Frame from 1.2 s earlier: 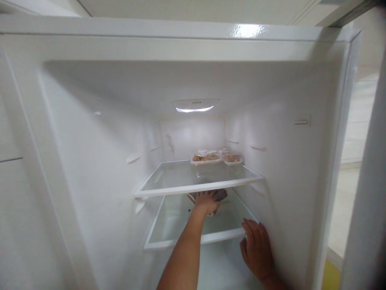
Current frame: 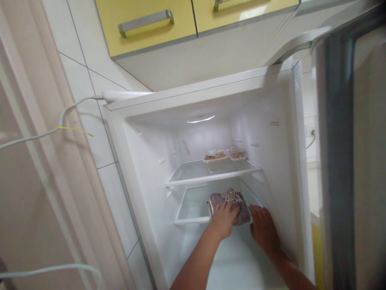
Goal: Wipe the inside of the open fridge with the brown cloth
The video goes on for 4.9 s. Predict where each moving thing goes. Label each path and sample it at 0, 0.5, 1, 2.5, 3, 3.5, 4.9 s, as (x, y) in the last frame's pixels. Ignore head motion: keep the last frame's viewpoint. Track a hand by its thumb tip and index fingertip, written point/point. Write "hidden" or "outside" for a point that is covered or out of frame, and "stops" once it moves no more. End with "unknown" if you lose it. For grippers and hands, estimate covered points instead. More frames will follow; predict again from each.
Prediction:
brown patterned cloth: (229, 207) (191, 214) (170, 207) (183, 176) (182, 184) (175, 200) hidden
left hand: (232, 227)/(240, 208) (191, 222)/(197, 216) (170, 228)/(176, 213) (189, 182)/(191, 179) (187, 194)/(188, 187) (180, 213)/(182, 202) unknown
right hand: (255, 223)/(249, 209) (254, 222)/(249, 210) (255, 222)/(248, 209) (255, 220)/(249, 209) (256, 221)/(249, 209) (255, 214)/(248, 206) (258, 219)/(253, 211)

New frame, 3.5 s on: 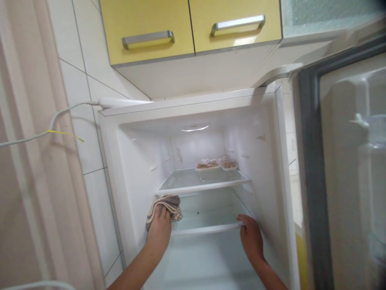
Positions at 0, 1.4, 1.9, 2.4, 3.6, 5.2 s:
brown patterned cloth: (165, 209) hidden (176, 183) (170, 199) (175, 188) (194, 182)
right hand: (245, 226)/(239, 218) (247, 231)/(243, 223) (250, 238)/(244, 224) (251, 241)/(243, 224) (250, 239)/(244, 223) (249, 237)/(245, 222)

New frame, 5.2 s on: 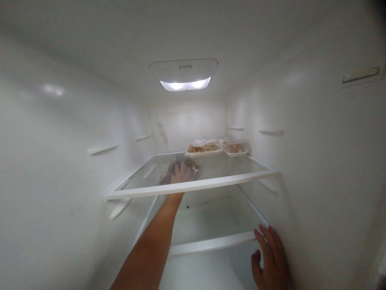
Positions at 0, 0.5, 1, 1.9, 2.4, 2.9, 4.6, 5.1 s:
brown patterned cloth: (180, 171) (172, 172) (218, 166) (167, 172) (197, 174) (232, 175) hidden hidden
left hand: (187, 175)/(189, 168) (177, 176)/(165, 171) (222, 172)/(217, 163) (168, 177)/(160, 170) unknown

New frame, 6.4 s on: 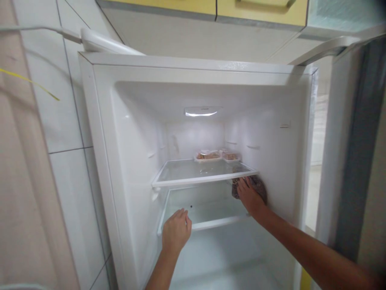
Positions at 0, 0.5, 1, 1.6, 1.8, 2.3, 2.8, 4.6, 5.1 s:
brown patterned cloth: (249, 187) (241, 180) (234, 174) (252, 195) (259, 201) (239, 196) (228, 178) (177, 175) (194, 174)
left hand: (185, 218)/(187, 212) (184, 219)/(187, 212) (184, 219)/(187, 213) (183, 220)/(187, 213) (183, 220)/(187, 213) (183, 221)/(186, 213) (184, 222)/(187, 214) (171, 199)/(174, 182) (171, 200)/(174, 182)

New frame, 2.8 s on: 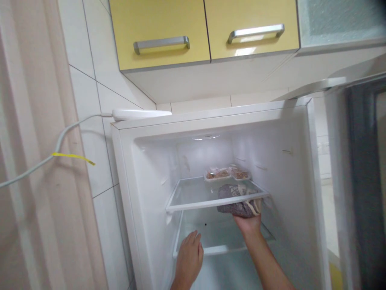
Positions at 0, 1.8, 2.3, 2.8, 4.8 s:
brown patterned cloth: (239, 201) (189, 196) (205, 195) (251, 200) (213, 186)
left hand: (199, 244)/(201, 235) (185, 221)/(187, 204) (185, 222)/(187, 204) (185, 221)/(188, 204) (187, 216)/(188, 204)
right hand: (252, 195)/(242, 190) (199, 192)/(193, 192) (217, 187)/(213, 185) (267, 200)/(262, 193) (220, 182)/(216, 178)

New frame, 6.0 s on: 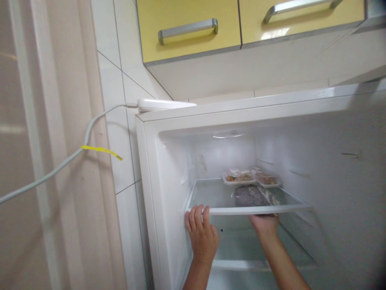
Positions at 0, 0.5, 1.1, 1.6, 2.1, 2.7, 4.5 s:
brown patterned cloth: (256, 198) (207, 199) (263, 221) (334, 258) (228, 207) (266, 206) (284, 203)
left hand: (206, 224)/(208, 208) (210, 226)/(208, 209) (208, 223)/(208, 207) (204, 224)/(207, 206) (204, 225)/(207, 207) (204, 225)/(207, 207) (303, 228)/(284, 201)
right hand: (271, 200)/(263, 193) (212, 202)/(206, 203) (273, 211)/(265, 204) outside/(364, 247) (239, 215)/(236, 196) (271, 197)/(270, 197) (285, 178)/(272, 179)

